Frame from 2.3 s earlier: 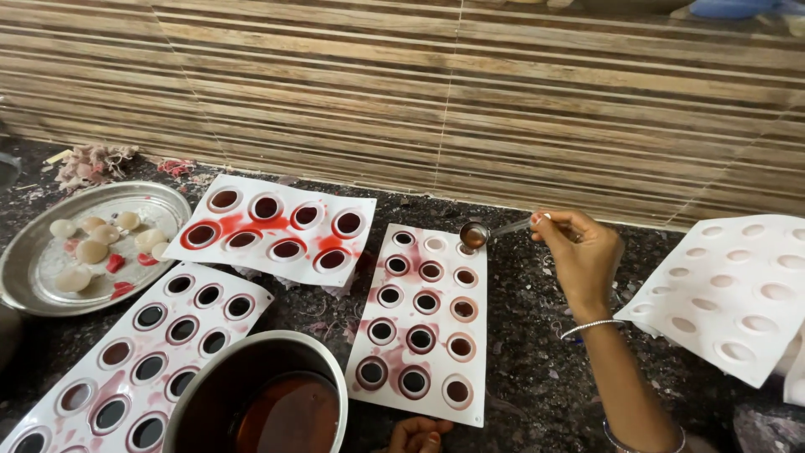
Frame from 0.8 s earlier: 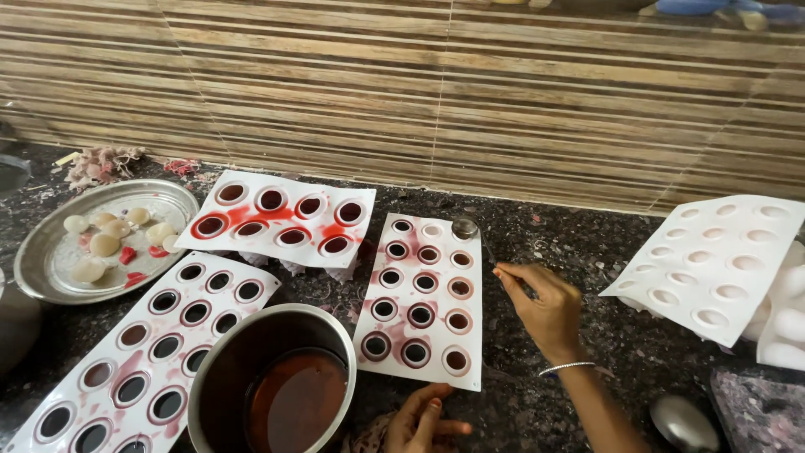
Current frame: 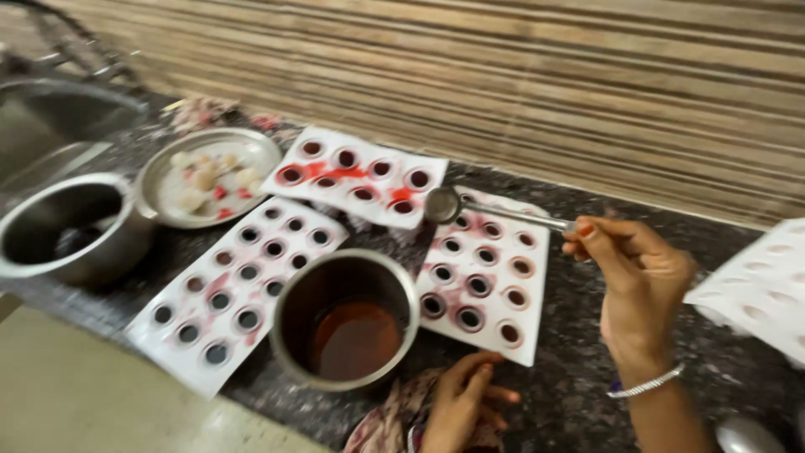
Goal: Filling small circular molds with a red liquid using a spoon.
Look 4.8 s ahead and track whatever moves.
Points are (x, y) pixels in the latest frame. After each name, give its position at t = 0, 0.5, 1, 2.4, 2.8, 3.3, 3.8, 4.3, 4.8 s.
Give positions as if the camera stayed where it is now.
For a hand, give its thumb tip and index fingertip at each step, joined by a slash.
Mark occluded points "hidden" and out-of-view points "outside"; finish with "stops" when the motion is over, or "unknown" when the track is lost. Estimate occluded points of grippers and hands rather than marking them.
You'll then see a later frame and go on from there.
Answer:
small steel measuring spoon: (497, 211) (370, 319) (373, 329) (569, 207) (587, 211) (578, 211) (574, 210) (566, 213) (537, 222)
left hand: (488, 367)/(500, 359) (485, 369)/(501, 365) (485, 371)/(499, 370) (476, 386)/(487, 374) (476, 398)/(483, 383) (473, 398)/(483, 388) (477, 391)/(485, 380) (476, 386)/(484, 374) (472, 387)/(481, 371)
right hand: (586, 229)/(584, 223) (402, 323)/(399, 310) (403, 316)/(398, 307) (654, 179)/(649, 180) (648, 197)/(647, 195) (624, 201)/(625, 198) (605, 213)/(608, 206) (592, 229)/(596, 220) (556, 250)/(560, 240)

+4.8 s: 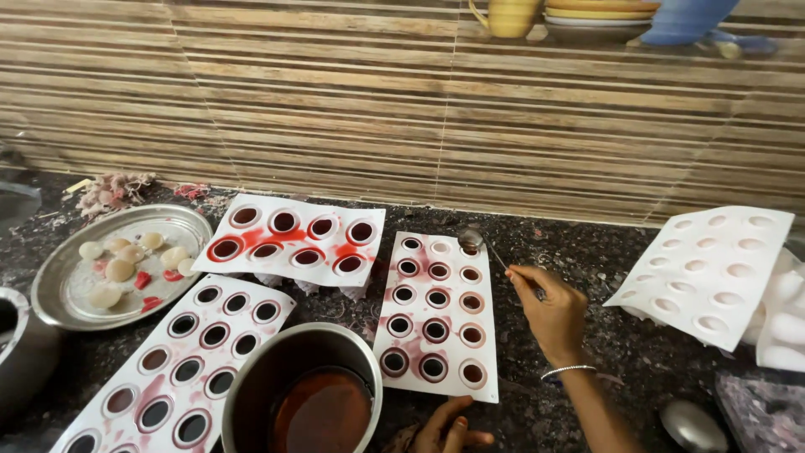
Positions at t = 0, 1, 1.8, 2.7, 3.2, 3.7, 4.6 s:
small steel measuring spoon: (489, 252) (475, 268) (482, 259) (327, 396) (348, 383) (360, 359) (455, 233)
left hand: (459, 422)/(463, 403) (470, 418)/(476, 399) (466, 423)/(475, 404) (473, 422)/(477, 427) (470, 427)/(473, 408) (474, 426)/(482, 410) (451, 422)/(457, 403)
right hand: (511, 275)/(513, 266) (492, 293)/(496, 283) (536, 263)/(533, 263) (348, 392)/(347, 379) (380, 349)/(377, 342) (405, 305)/(404, 300) (503, 190)/(501, 195)

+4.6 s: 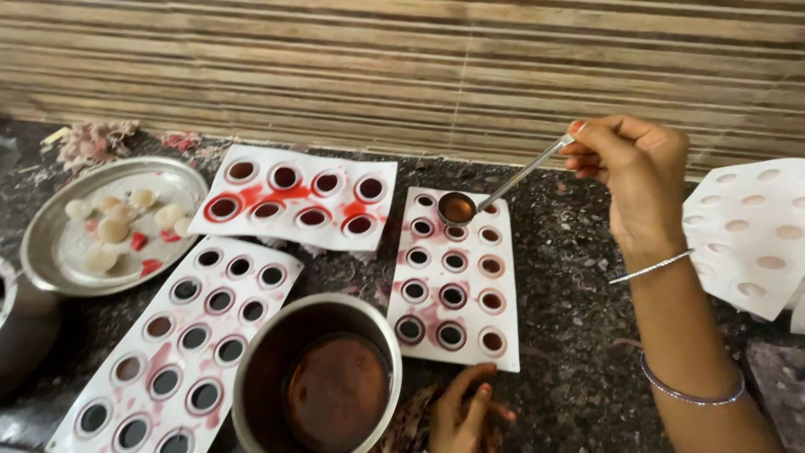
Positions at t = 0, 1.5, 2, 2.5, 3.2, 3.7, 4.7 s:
small steel measuring spoon: (509, 182) (494, 177) (478, 182) (466, 201) (464, 202) (486, 188) (348, 388)
left hand: (487, 389)/(492, 369) (480, 398)/(487, 390) (484, 390)/(490, 385) (487, 380)/(492, 377) (484, 377)/(491, 374) (493, 385)/(499, 372) (492, 397)/(496, 388)
right hand: (579, 126)/(574, 133) (517, 153)/(514, 155) (484, 173)/(488, 170) (463, 230)/(461, 222) (473, 221)/(468, 209) (509, 180)/(505, 173) (357, 395)/(346, 384)

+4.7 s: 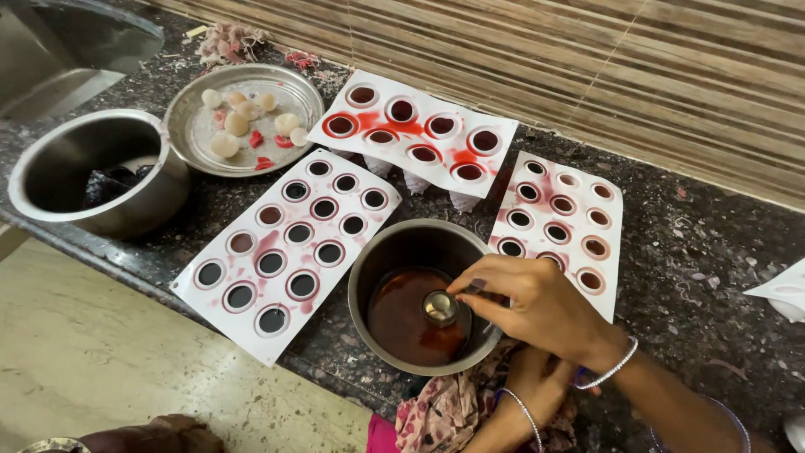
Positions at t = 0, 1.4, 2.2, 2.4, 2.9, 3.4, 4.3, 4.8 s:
small steel measuring spoon: (460, 294) (511, 245) (591, 218) (644, 197) (687, 153) (652, 139) (631, 140) (628, 142)
left hand: (577, 353)/(578, 349) (571, 357)/(581, 345) (572, 352)/(579, 343) (573, 352)/(580, 342) (554, 351)/(561, 345) (545, 354)/(550, 345) (546, 347)/(549, 344) (550, 346)/(554, 342)
right hand: (468, 303)/(459, 290) (541, 217)/(536, 203) (627, 186)/(623, 175) (689, 162)/(685, 155) (729, 123)/(724, 118) (678, 117)/(677, 112) (645, 128)/(645, 119) (640, 134)/(640, 124)

